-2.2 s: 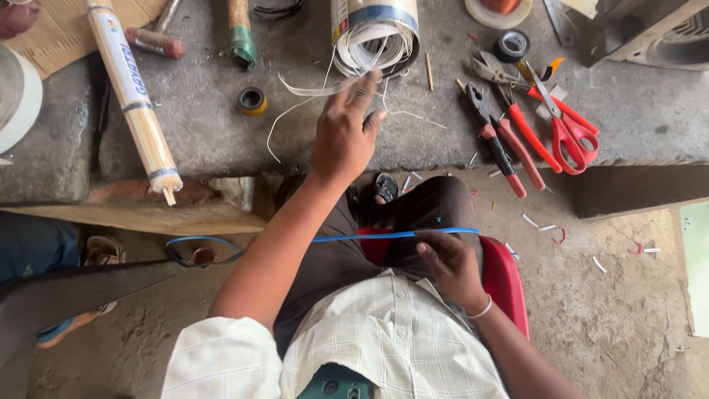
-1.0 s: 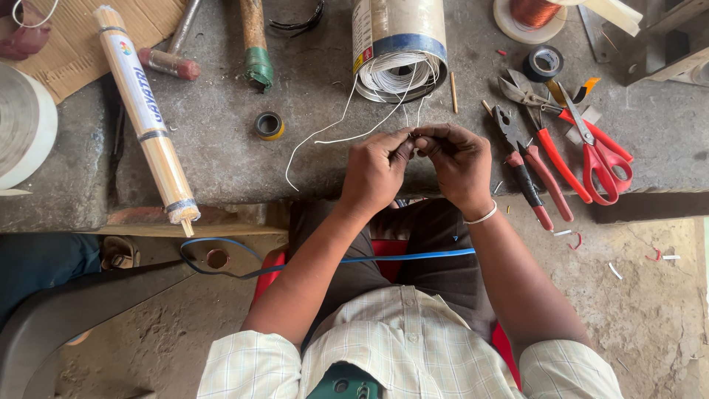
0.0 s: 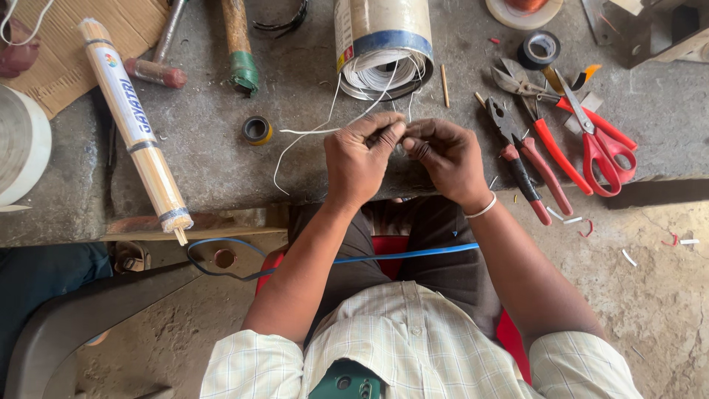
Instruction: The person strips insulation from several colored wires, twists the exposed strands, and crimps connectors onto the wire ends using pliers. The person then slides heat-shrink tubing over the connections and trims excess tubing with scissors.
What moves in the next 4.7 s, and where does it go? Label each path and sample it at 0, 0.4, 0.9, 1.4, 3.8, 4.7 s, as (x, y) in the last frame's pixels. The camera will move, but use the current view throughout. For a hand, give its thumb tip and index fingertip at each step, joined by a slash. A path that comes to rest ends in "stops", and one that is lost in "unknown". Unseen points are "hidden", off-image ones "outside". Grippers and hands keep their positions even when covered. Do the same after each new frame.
blue multi-core cable: (346, 260) (346, 260) (346, 260) (327, 262) (163, 324) (210, 244)
pair of white motor lead wires: (403, 106) (410, 110) (418, 107) (426, 105) (300, 140) (274, 168)
left hand: (400, 126)/(400, 117) (387, 124)/(390, 117) (410, 132)/(412, 131) (436, 252)/(429, 227) (210, 233)/(210, 235) (243, 283)/(264, 274)
right hand: (407, 143)/(405, 134) (407, 140)/(411, 132) (430, 138)/(429, 138) (442, 142)/(445, 143) (465, 133)/(468, 136) (450, 126)/(452, 129)

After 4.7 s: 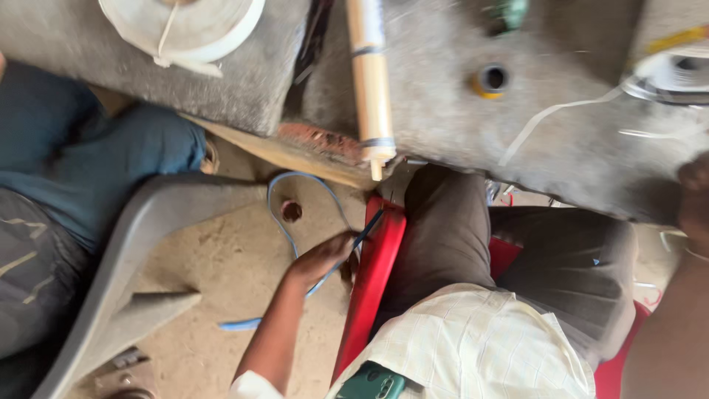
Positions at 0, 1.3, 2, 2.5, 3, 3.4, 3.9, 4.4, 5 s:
blue multi-core cable: (321, 188) (450, 208) (450, 207) (457, 205) (457, 204) (463, 207) (456, 209) stops
pair of white motor lead wires: (421, 135) (644, 125) (666, 122) (668, 125) (671, 125) (676, 126) (670, 120) stops
left hand: (356, 244)/(369, 240) (601, 189)/(596, 178) (625, 164)/(621, 156) (633, 155)/(631, 153) (636, 154)/(627, 154) (641, 150)/(632, 151) (629, 159)/(630, 150) (628, 151)/(625, 149) (634, 153)/(628, 154)
right hand: (686, 170)/(687, 174) (668, 161)/(659, 158) (656, 161)/(651, 159) (625, 168)/(635, 157) (633, 164)/(643, 157) (634, 170)/(641, 161) (651, 154)/(642, 150) (644, 162)/(632, 153) (649, 161)/(636, 157)

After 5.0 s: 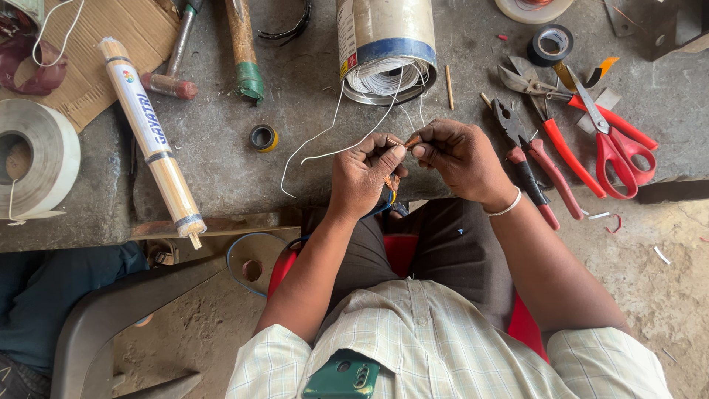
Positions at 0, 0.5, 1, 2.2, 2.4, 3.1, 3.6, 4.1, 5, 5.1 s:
left hand: (400, 148)/(402, 149) (405, 151)/(401, 147) (395, 148)/(391, 142) (391, 151)/(386, 149) (391, 151)/(385, 146) (393, 155)/(395, 153) (389, 160)/(385, 157) (398, 166)/(396, 164) (395, 160)/(393, 158) (395, 161)/(392, 159)
right hand: (413, 150)/(410, 149) (412, 142)/(408, 147) (409, 154)/(401, 139) (411, 160)/(395, 141) (418, 157)/(394, 140) (405, 164)/(399, 153) (408, 157)/(408, 138) (406, 168)/(403, 170) (408, 161)/(402, 148) (410, 160)/(400, 153)

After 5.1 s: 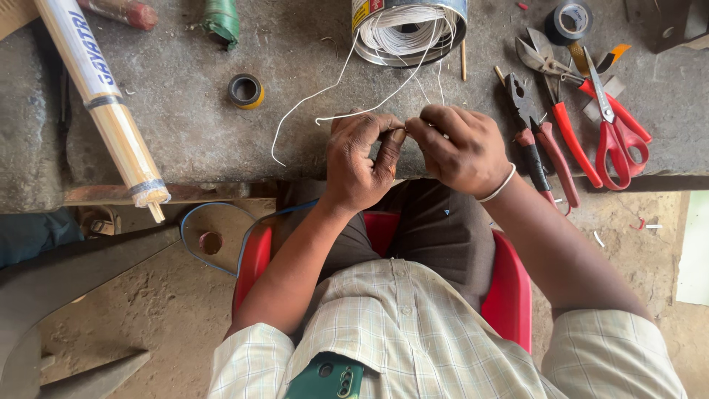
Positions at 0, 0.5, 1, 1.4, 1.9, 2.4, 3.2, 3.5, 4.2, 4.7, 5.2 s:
blue multi-core cable: (275, 213) (276, 214) (283, 212) (270, 216) (263, 217) (263, 217) (268, 219) (259, 218) (255, 222) (240, 233) (212, 261)
pair of white motor lead wires: (433, 91) (432, 93) (423, 109) (414, 109) (406, 108) (413, 104) (409, 110) (410, 105) (416, 104) (411, 109) (413, 94)
pliers with red and black handles: (533, 135) (533, 135) (533, 135) (550, 131) (417, 205) (394, 195) (440, 192) (417, 212) (407, 192) (436, 193) (424, 193)
left hand: (403, 130)/(400, 127) (397, 125)/(396, 124) (407, 149)/(403, 144) (387, 150)/(393, 148) (374, 150)/(375, 141) (371, 138)/(377, 151) (379, 163)/(383, 146) (380, 150)/(374, 149) (383, 140)/(385, 154) (382, 160)/(383, 143) (400, 137)/(395, 122)
right hand: (416, 130)/(408, 121) (411, 134)/(408, 122) (497, 146)/(520, 104) (538, 183)/(546, 126) (408, 239)/(401, 221) (376, 229)/(380, 216) (446, 230)/(437, 224) (408, 246)/(403, 224) (395, 223)/(399, 196) (449, 229)/(439, 208) (432, 221)/(424, 182)

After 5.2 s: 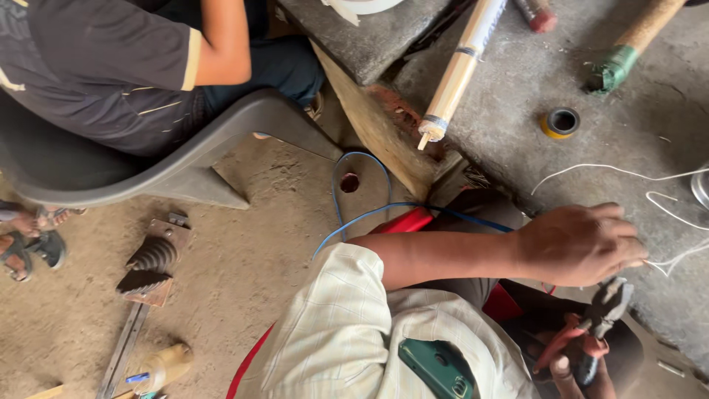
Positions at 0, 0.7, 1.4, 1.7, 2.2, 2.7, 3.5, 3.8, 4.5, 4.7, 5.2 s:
blue multi-core cable: (382, 207) (389, 206) (449, 216) (457, 218) (443, 196) (445, 194) (440, 191) (440, 190) (437, 216) (439, 215) (443, 214)
pair of white motor lead wires: (685, 254) (694, 254) outside outside (701, 276) (700, 276) (699, 274) (704, 274) (704, 271) (703, 271) outside
pliers with red and black handles: (587, 330) (587, 340) (596, 321) (601, 329) (618, 345) (613, 342) (615, 339) (617, 338) (615, 337) (613, 334) (622, 344)
left hand: (626, 271)/(634, 257) (629, 274)/(625, 262) (637, 248)/(629, 269) (648, 270)/(630, 273) (628, 276)/(611, 284) (625, 284)/(621, 281) (624, 277)/(603, 274) (629, 268)/(611, 291) (628, 278)/(621, 279) (636, 277)/(624, 277) (645, 287)/(652, 281)
right hand: (557, 355)/(574, 319) (554, 356)/(574, 328) (557, 338)/(566, 319) (561, 343)/(578, 330) (587, 368)/(612, 343) (583, 365)/(607, 341) (583, 362)/(607, 337) (582, 360)/(607, 337) (579, 354)/(596, 342) (576, 355)/(590, 339) (588, 368)/(599, 332)

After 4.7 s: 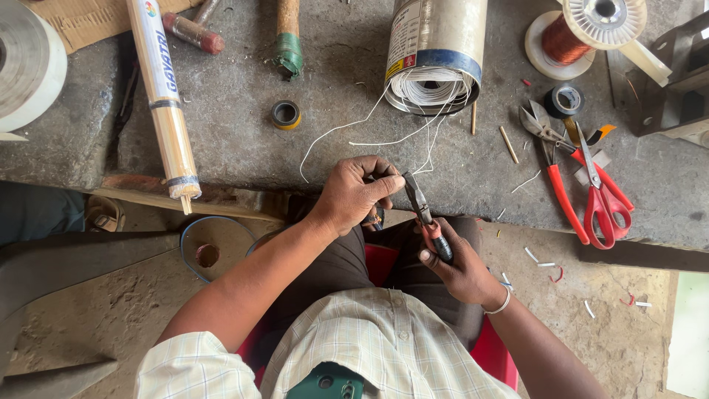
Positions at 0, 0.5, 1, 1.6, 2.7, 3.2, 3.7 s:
blue multi-core cable: (249, 242) (247, 241) (222, 218) (224, 216) (229, 215) (249, 245) (263, 237)
right hand: (421, 254)/(422, 235) (432, 257)/(424, 226) (430, 255)/(428, 227) (423, 252)/(420, 230) (428, 252)/(431, 222) (425, 251)/(425, 226) (422, 256)/(414, 235)

